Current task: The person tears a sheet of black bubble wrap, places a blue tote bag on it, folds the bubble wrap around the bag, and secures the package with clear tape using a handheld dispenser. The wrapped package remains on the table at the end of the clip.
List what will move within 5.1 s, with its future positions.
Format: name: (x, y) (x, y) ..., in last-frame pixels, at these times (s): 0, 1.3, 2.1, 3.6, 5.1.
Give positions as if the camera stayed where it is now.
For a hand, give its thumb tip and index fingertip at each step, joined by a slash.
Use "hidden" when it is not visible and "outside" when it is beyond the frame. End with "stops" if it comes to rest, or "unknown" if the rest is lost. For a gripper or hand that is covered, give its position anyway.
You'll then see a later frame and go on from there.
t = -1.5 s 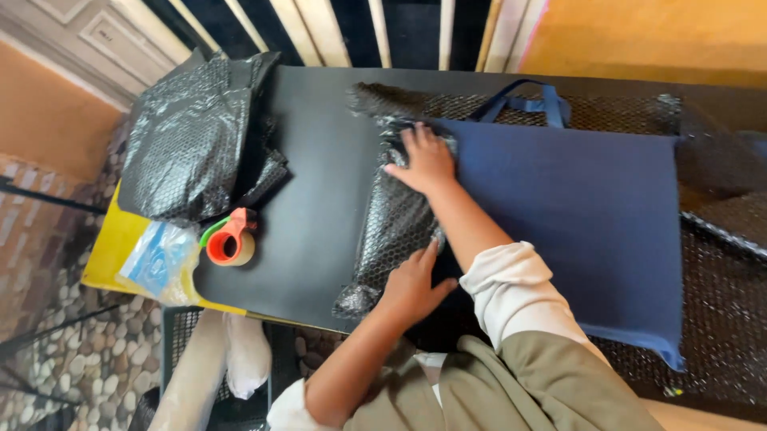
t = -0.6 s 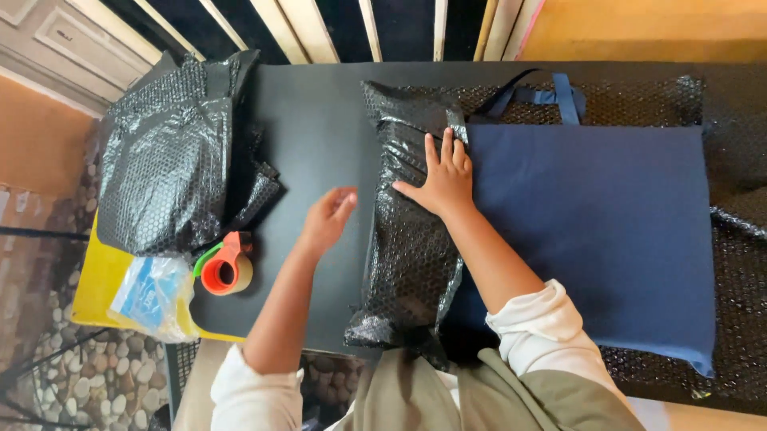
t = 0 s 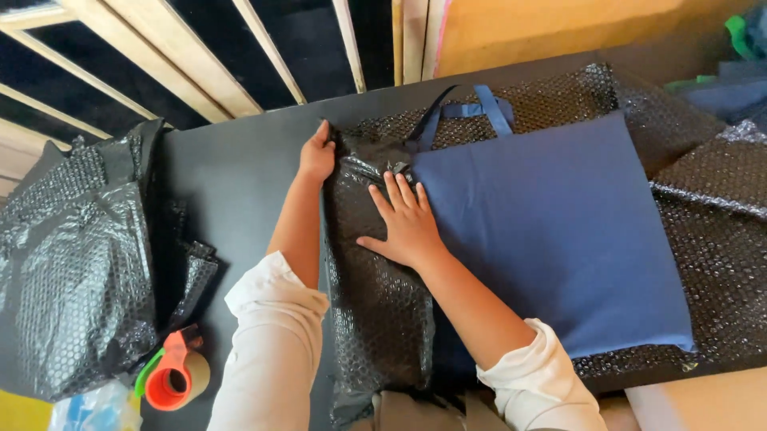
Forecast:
black bubble wrap sheet: (381, 287) (397, 300) (398, 289) (722, 261) (535, 264)
left hand: (332, 145)/(324, 127) (390, 364)/(352, 330) (393, 375)/(347, 333) (429, 351)/(400, 300) (414, 288)/(393, 278)
right hand: (359, 247)/(372, 188) (470, 364)/(448, 334) (451, 378)/(415, 364) (704, 230)/(734, 195) (390, 222)/(411, 199)

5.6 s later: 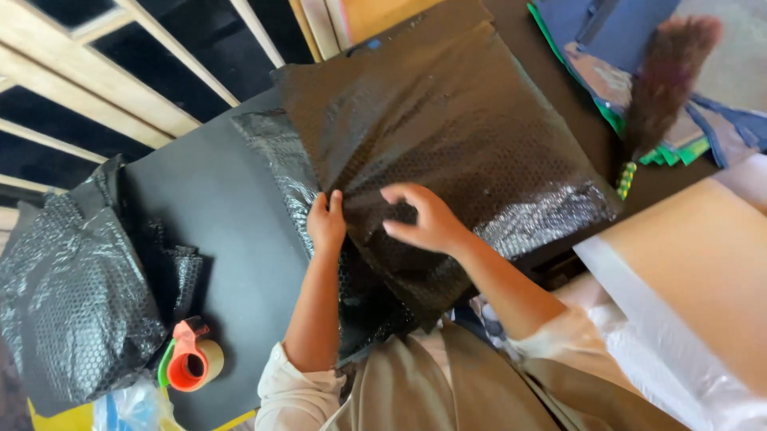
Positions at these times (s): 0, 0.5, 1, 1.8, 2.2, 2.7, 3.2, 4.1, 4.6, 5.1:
black bubble wrap sheet: (437, 156) (431, 166) (429, 158) (385, 192) (363, 208) (356, 214) (350, 218) stops
orange tape dispenser: (192, 359) (192, 359) (192, 359) (192, 359) (192, 359) (192, 359) (194, 353) (329, 366) (359, 380) (364, 370)
left hand: (338, 193)/(332, 206) (335, 196)/(316, 194) (379, 220)/(352, 189) (326, 259)/(259, 237) (294, 276)/(232, 254) (291, 297)/(265, 281) (232, 362)/(162, 358) (372, 403)/(265, 365) (411, 398)/(314, 362) (401, 382)/(379, 372)
right hand: (385, 232)/(382, 194) (414, 273)/(394, 256) (418, 309)/(391, 258) (489, 159)/(517, 148) (423, 226)/(432, 179) (345, 327)/(318, 285) (364, 296)/(354, 253) (358, 353)/(334, 310) (366, 345)/(366, 338) (373, 320)/(384, 323)

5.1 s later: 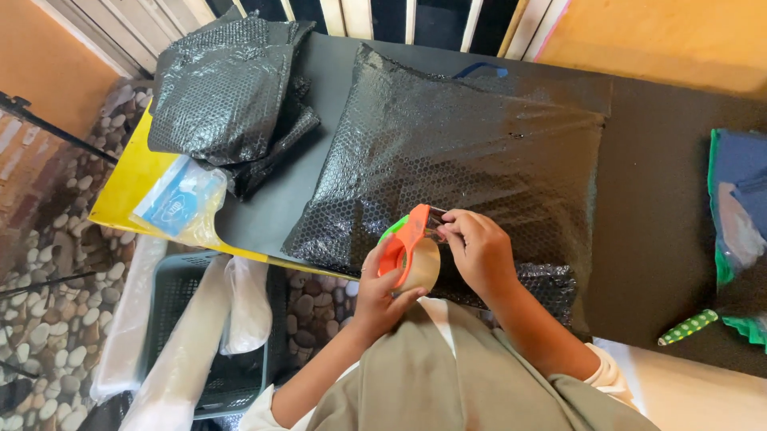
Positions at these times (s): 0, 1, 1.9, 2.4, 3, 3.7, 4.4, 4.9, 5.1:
orange tape dispenser: (410, 255) (385, 245) (385, 245) (373, 250) (322, 244) (298, 253) (260, 212) stops
strip of clear tape: hidden (446, 194) (452, 192) (449, 195) (369, 211) (357, 216) (393, 149) (420, 133) (394, 140)
left hand: (424, 288)/(412, 272) (383, 285)/(367, 272) (369, 283)/(369, 270) (357, 292)/(357, 275) (321, 289)/(313, 277) (303, 294)/(293, 262) (283, 230)/(262, 225) (378, 164)/(364, 151) (383, 162)/(372, 160)
right hand: (444, 226)/(452, 232) (470, 165)/(483, 168) (479, 163)/(498, 168) (477, 166)/(489, 169) (372, 203)/(387, 211) (375, 208)/(387, 214) (415, 134)/(425, 139) (428, 129)/(429, 137) (409, 131)/(413, 139)

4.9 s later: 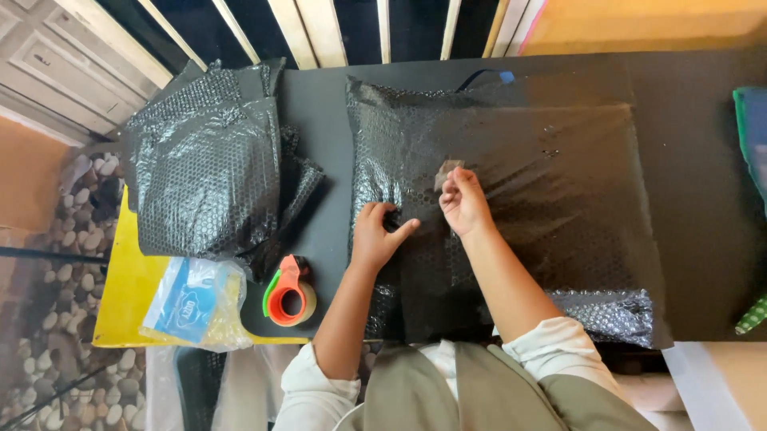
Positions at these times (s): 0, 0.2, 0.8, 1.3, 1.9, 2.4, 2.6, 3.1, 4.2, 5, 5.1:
black bubble wrap sheet: (503, 210) (503, 209) (498, 211) (498, 207) (502, 208) (506, 215) (507, 211) (516, 195) (460, 217) stops
orange tape dispenser: (290, 296) (290, 296) (290, 296) (290, 296) (290, 296) (290, 296) (290, 296) (290, 296) (297, 348) (233, 428) (242, 417)
clear plastic bag with blue label: (195, 303) (195, 303) (195, 303) (195, 303) (195, 303) (195, 303) (195, 303) (195, 303) (195, 303) (179, 304) (184, 306)
strip of clear tape: (448, 174) (420, 185) (399, 184) (402, 181) (392, 186) (399, 177) stops
left hand: (416, 223)/(394, 210) (416, 215)/(402, 213) (402, 220)/(394, 226) (404, 223)/(399, 186) (408, 223)/(400, 188) (367, 229)/(345, 204) (370, 262)/(344, 244) (380, 244)/(349, 232) (312, 373)/(270, 336) outside/(217, 422) outside/(221, 411)
right hand: (455, 167)/(459, 176) (434, 173)/(440, 180) (405, 180)/(418, 182) (407, 186)/(414, 185) (403, 205)/(407, 175) (537, 198)/(560, 169) (643, 239)/(672, 228) (650, 223)/(662, 223) (335, 305)/(323, 282) (209, 311)/(210, 305) (214, 316)/(215, 310)

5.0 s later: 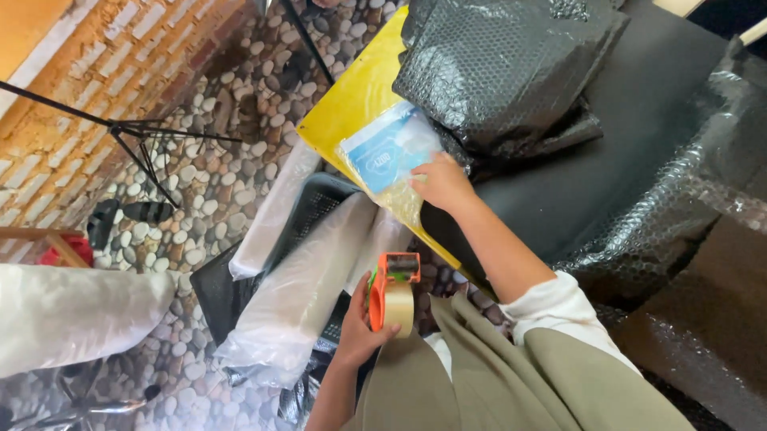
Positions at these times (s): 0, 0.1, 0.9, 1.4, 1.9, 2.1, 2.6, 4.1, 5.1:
orange tape dispenser: (392, 296) (405, 294) (482, 321) (461, 320) (459, 322) (455, 320) (456, 343) (423, 355) (386, 318)
strip of clear tape: hidden hidden hidden hidden hidden (500, 330) (532, 310) (453, 300) (426, 241)
left hand: (400, 326)/(371, 276) (412, 325)/(381, 271) (490, 350)/(464, 314) (459, 326)/(457, 331) (456, 353)/(446, 341) (452, 351)/(438, 339) (448, 367)/(430, 362) (413, 388)/(412, 379) (388, 349)/(386, 323)
right hand: (413, 182)/(411, 176) (434, 195)/(433, 189) (509, 286)/(510, 286) (484, 306)/(488, 306) (505, 314)/(510, 311) (516, 319)/(521, 314) (551, 288)/(556, 285) (444, 289)/(451, 288) (427, 240)/(447, 225)

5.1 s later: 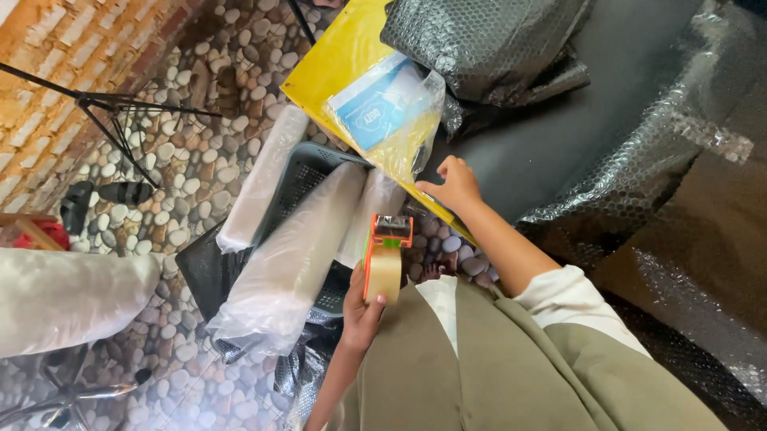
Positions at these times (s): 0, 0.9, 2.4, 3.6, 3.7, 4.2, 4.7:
orange tape dispenser: (383, 263) (424, 264) (419, 299) (419, 271) (422, 267) (427, 270) (434, 282)
strip of clear tape: hidden hidden (450, 251) (451, 211) stops
left hand: (387, 292)/(383, 270) (422, 286)/(409, 291) (414, 337)/(390, 337) (415, 299)/(411, 291) (416, 297)/(412, 290) (420, 293)/(405, 294) (429, 312)/(406, 307)
right hand: (420, 191)/(439, 176) (448, 242)/(457, 240) (446, 251)/(453, 254) (446, 246)/(447, 236) (449, 245)/(453, 243) (468, 251)/(470, 250) (507, 213)/(510, 215)

